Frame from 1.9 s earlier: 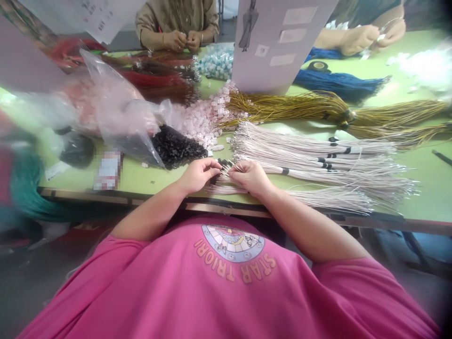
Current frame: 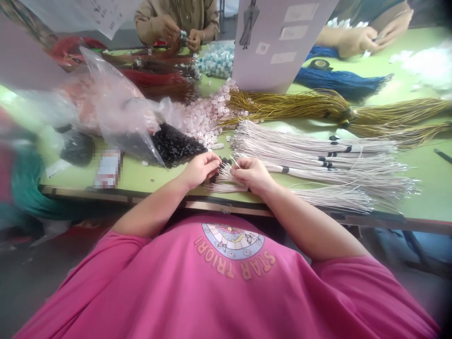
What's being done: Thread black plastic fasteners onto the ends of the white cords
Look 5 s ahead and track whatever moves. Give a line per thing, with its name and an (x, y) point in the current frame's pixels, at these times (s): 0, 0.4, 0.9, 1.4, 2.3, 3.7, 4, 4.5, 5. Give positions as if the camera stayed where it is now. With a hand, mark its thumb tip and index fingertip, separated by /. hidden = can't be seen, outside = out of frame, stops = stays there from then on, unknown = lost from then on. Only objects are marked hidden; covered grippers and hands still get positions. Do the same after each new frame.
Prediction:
left hand: (223, 162)/(220, 166) (222, 170)/(221, 167) (223, 172)/(224, 169) (224, 173)/(224, 170) (197, 183)/(199, 183) (221, 168)/(223, 166) (201, 177)/(203, 176) (200, 177)/(202, 175) (223, 168)/(223, 166)

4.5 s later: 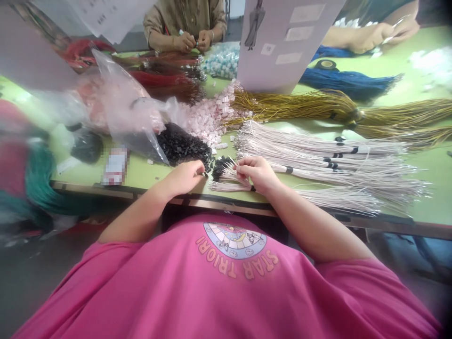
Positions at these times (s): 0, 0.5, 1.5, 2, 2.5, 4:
left hand: (203, 176)/(205, 174) (226, 167)/(226, 165) (226, 171)/(228, 170) (229, 175)/(232, 175) (227, 172)/(229, 172) (197, 164)/(198, 163)

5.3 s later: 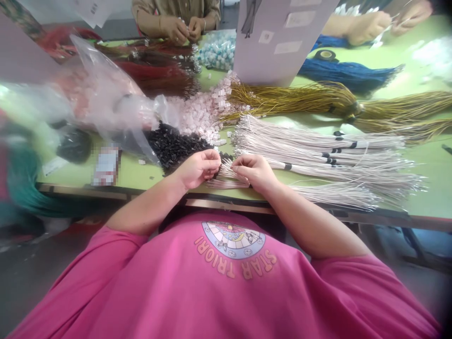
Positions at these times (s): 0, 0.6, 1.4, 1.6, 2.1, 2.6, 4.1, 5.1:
left hand: (223, 165)/(218, 163) (221, 162)/(223, 161) (226, 164)/(227, 165) (225, 162)/(227, 163) (217, 160)/(218, 156) (221, 160)/(219, 166) (225, 163)/(225, 163) (227, 169)/(229, 170)

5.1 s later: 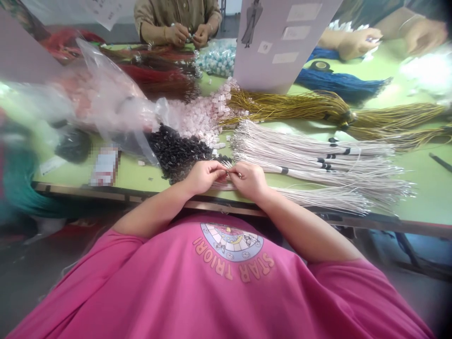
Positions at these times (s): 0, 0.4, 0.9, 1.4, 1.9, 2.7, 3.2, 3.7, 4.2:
left hand: (226, 172)/(227, 173) (222, 164)/(225, 163) (221, 161)/(225, 158) (203, 153)/(204, 150) (203, 182)/(203, 180) (218, 164)/(217, 162) (220, 167)/(219, 164) (214, 171)/(216, 169) (203, 170)/(203, 166)
right hand: (232, 172)/(229, 175) (224, 190)/(226, 188) (228, 185)/(228, 185) (229, 177)/(231, 172) (228, 179)/(228, 179) (230, 167)/(240, 169) (228, 167)/(234, 171) (228, 165)/(229, 169) (226, 169)/(230, 170)

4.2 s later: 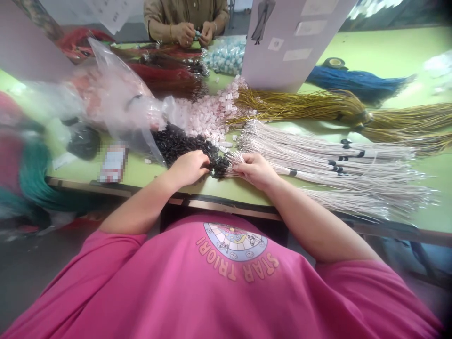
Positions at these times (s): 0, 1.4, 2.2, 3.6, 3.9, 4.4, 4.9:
left hand: (208, 169)/(208, 166) (221, 164)/(226, 160) (224, 169)/(225, 168) (201, 154)/(201, 154) (202, 156)/(204, 155) (227, 163)/(222, 167) (225, 166)/(224, 164)

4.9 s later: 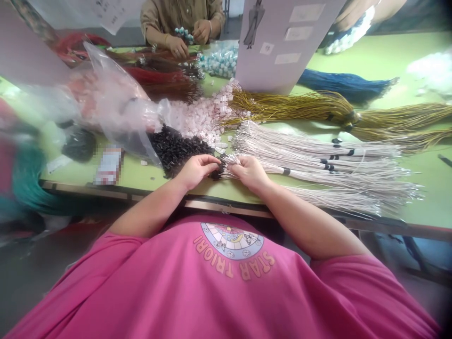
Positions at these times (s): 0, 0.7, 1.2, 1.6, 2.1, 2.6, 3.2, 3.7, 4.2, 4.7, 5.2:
left hand: (220, 166)/(219, 164) (221, 167)/(221, 163) (223, 169)/(223, 165) (223, 169)/(225, 166) (200, 164)/(203, 162) (192, 162)/(194, 156) (192, 160)/(195, 159) (207, 164)/(208, 163) (221, 170)/(218, 168) (223, 172)/(219, 170) (227, 174)/(222, 173)

